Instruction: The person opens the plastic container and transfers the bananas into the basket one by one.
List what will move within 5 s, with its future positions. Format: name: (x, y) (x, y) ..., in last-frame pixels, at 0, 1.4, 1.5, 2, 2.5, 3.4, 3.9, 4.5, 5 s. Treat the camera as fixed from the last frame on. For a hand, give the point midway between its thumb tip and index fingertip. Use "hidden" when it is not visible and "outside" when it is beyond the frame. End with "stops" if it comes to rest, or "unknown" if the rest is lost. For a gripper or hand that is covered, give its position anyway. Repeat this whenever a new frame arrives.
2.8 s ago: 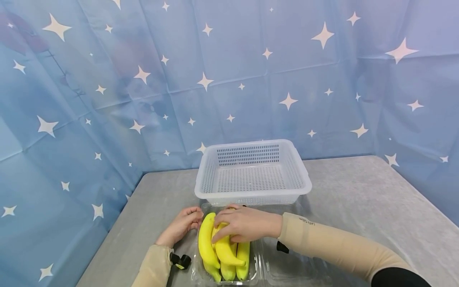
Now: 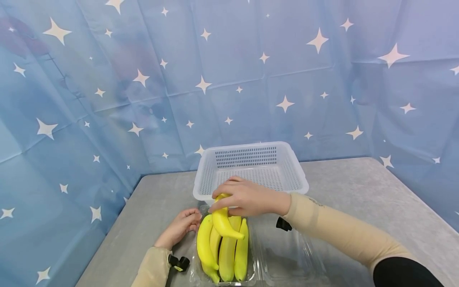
yellow banana: (220, 217) (221, 186) (221, 185) (222, 178) (222, 174) (225, 165) (227, 163) stops
right hand: (225, 211) (227, 187) (228, 185) (228, 179) (228, 175) (232, 166) stops

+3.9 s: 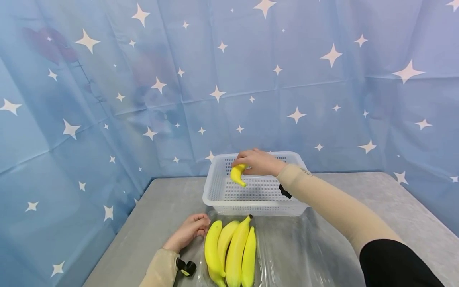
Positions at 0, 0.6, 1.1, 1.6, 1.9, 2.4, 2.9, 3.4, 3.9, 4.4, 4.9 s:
yellow banana: (237, 170) (239, 171) (239, 172) (240, 173) (242, 174) (244, 174) (245, 173) (247, 173) (251, 177) (254, 181) (256, 183)
right hand: (244, 172) (245, 173) (245, 175) (247, 176) (249, 177) (250, 178) (251, 177) (253, 176) (255, 181) (258, 185) (260, 187)

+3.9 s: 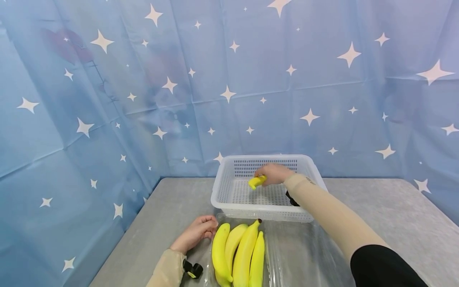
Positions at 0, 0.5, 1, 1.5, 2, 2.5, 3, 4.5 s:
yellow banana: (260, 179) (264, 184) (266, 187) (268, 188) (272, 187) stops
right hand: (264, 184) (268, 188) (269, 190) (271, 190) (271, 185) (267, 176) (259, 177) (236, 244)

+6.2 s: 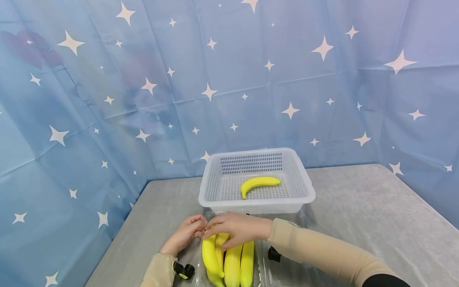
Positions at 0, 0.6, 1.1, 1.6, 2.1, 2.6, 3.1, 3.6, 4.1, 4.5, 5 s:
yellow banana: (208, 249) (208, 249) (209, 249) (210, 249) (210, 249) (211, 248) (211, 247) (211, 246) (211, 243) (211, 242) (213, 238)
right hand: (218, 244) (216, 243) (215, 245) (215, 245) (216, 245) (216, 245) (216, 245) (217, 243) (217, 240) (218, 239) (220, 235)

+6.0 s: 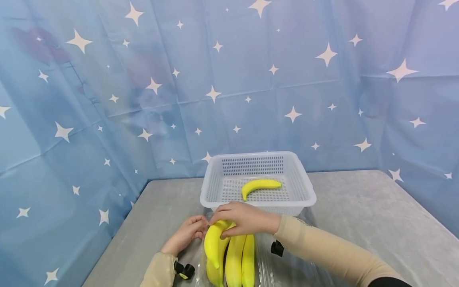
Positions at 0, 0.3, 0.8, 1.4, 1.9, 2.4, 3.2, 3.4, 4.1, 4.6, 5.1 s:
yellow banana: (212, 236) (213, 236) (210, 232) (210, 229) (209, 227) (208, 223) (210, 214) (211, 212) (215, 205) (221, 198) (227, 192)
right hand: (221, 232) (221, 232) (220, 229) (219, 227) (218, 225) (219, 221) (220, 213) (221, 212) (224, 206) (229, 200) (234, 196)

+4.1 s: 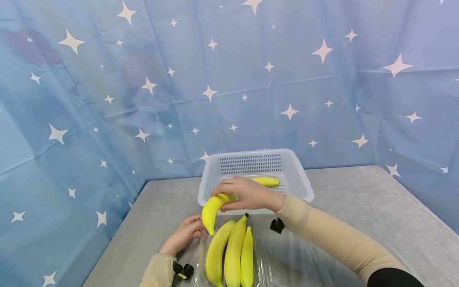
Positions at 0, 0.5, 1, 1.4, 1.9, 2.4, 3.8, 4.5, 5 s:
yellow banana: (212, 205) (218, 197) (224, 191) (228, 189) (234, 188) (237, 188) (248, 188) (251, 190) (252, 190)
right hand: (222, 205) (227, 199) (232, 195) (236, 193) (242, 192) (247, 191) (258, 193) (261, 194) (263, 195)

